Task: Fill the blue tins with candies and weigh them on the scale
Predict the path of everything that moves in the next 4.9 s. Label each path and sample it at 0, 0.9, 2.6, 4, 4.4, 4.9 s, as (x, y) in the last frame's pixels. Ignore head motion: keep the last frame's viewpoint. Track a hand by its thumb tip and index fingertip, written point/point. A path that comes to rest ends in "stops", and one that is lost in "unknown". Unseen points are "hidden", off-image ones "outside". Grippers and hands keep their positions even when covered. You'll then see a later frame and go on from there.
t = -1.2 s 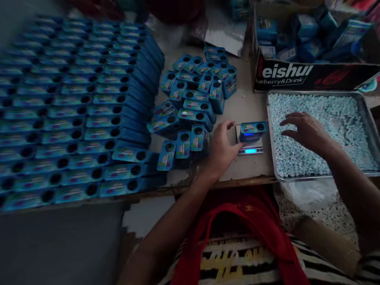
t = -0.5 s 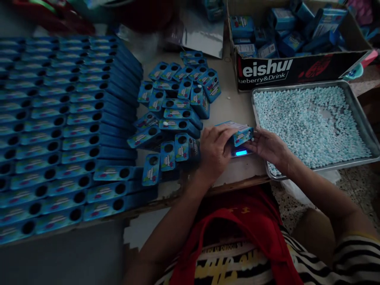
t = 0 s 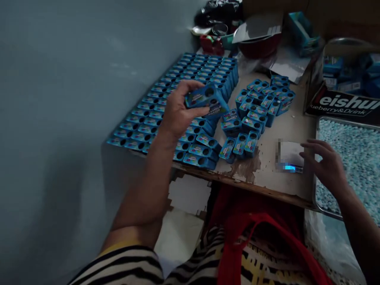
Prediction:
blue candy tin: (207, 100) (216, 129) (209, 136) stops
blue candy tin: (232, 127) (293, 132) (297, 146) (302, 150) (303, 151) (298, 149)
left hand: (210, 112)/(202, 90) (216, 131)/(219, 122) (280, 155)/(274, 137) (296, 150)/(300, 143) (296, 153)/(310, 153) (294, 150)/(295, 142)
right hand: (303, 154)/(301, 148) (294, 137)/(293, 129) (331, 169)/(332, 169) (319, 148)/(312, 151) (343, 144)/(325, 149) (313, 153)/(311, 154)

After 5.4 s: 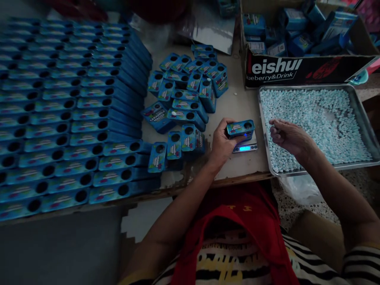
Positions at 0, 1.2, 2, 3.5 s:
blue candy tin: (240, 130) (238, 127) (238, 127) outside
left hand: (248, 136)/(237, 125) (233, 130)/(218, 106) (236, 137)/(227, 111) outside
right hand: (270, 120)/(271, 123) (247, 114)/(255, 110) (266, 107)/(273, 111) unknown

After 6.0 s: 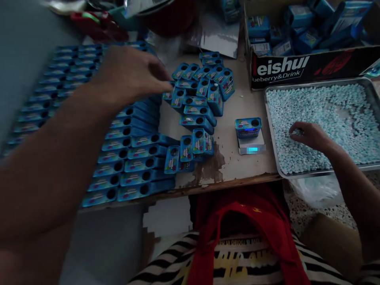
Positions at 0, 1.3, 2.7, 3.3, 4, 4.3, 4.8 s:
blue candy tin: (248, 127) (255, 122) (290, 123) (291, 129) (297, 122) (298, 120) (262, 123)
left hand: (178, 77)/(168, 79) (252, 131)/(256, 122) (289, 132)/(295, 122) (296, 139)/(298, 120) (299, 130)/(301, 118) (294, 126)/(302, 117) (271, 131)/(264, 117)
right hand: (291, 136)/(289, 134) (261, 109)/(259, 111) (342, 74)/(319, 98) (302, 122)/(304, 126) (356, 76)/(337, 97) (353, 86)/(343, 108) (292, 127)/(302, 132)

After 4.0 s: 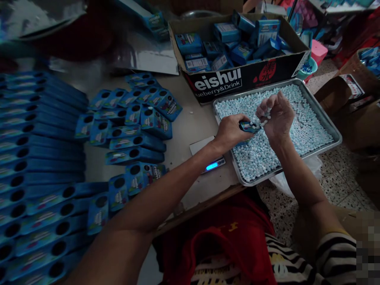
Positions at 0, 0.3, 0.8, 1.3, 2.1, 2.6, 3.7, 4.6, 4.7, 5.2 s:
blue candy tin: (249, 127) (249, 125) (208, 139) (195, 149) (183, 150) (183, 150) (223, 136) (219, 138) (213, 136) (195, 148)
left hand: (251, 135)/(251, 123) (246, 132)/(250, 122) (218, 145)/(209, 131) (202, 156)/(187, 135) (172, 150)/(159, 137) (191, 147)/(184, 134) (223, 139)/(226, 129) (216, 139)/(220, 131) (215, 140)/(210, 129) (203, 154)/(188, 139)
right hand: (271, 82)/(266, 101) (280, 88)/(280, 108) (244, 134)/(255, 136) (220, 129)/(226, 127) (200, 137)/(203, 130) (202, 120)/(207, 120) (244, 129)/(242, 127) (239, 130)/(236, 132) (237, 132)/(234, 132) (193, 134)/(205, 139)

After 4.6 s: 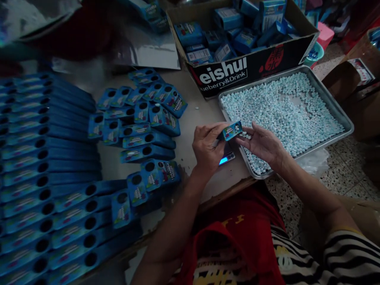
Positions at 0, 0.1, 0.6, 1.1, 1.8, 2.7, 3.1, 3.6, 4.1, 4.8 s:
blue candy tin: (230, 131) (224, 131) (206, 143) (204, 142) (204, 142) (22, 147) (74, 169) (99, 182) (82, 185) (33, 195)
blue candy tin: (154, 174) (154, 174) (154, 174) (154, 174) (154, 174) (154, 174) (166, 172) (214, 143) stops
left hand: (226, 134)/(230, 125) (225, 134)/(219, 123) (214, 149)/(198, 134) (193, 154)/(182, 141) (190, 148)/(177, 134) (59, 145)/outside (76, 171)/(78, 150) (114, 175)/(117, 165) unknown
right hand: (248, 123)/(246, 125) (247, 125)/(244, 125) (206, 128)/(217, 133) (188, 138)/(209, 138) (242, 119)/(246, 117) (192, 145)/(186, 140) (175, 166)/(174, 164) (219, 143)/(221, 143) (260, 144)/(253, 135) (250, 132)/(260, 131)

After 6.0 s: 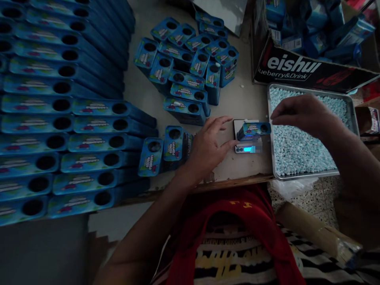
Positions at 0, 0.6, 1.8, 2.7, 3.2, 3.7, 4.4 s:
left hand: (234, 141)/(232, 119) (242, 134)/(239, 122) (230, 127)/(232, 119) (258, 137)/(253, 125) (256, 133)/(268, 130) (251, 133)/(266, 126) (258, 141)/(245, 118)
right hand: (270, 121)/(273, 119) (290, 126)/(291, 127) (258, 129)/(253, 132) (282, 119)/(269, 130) (279, 118)/(268, 129) (281, 120)/(269, 130) (277, 134)/(275, 135)

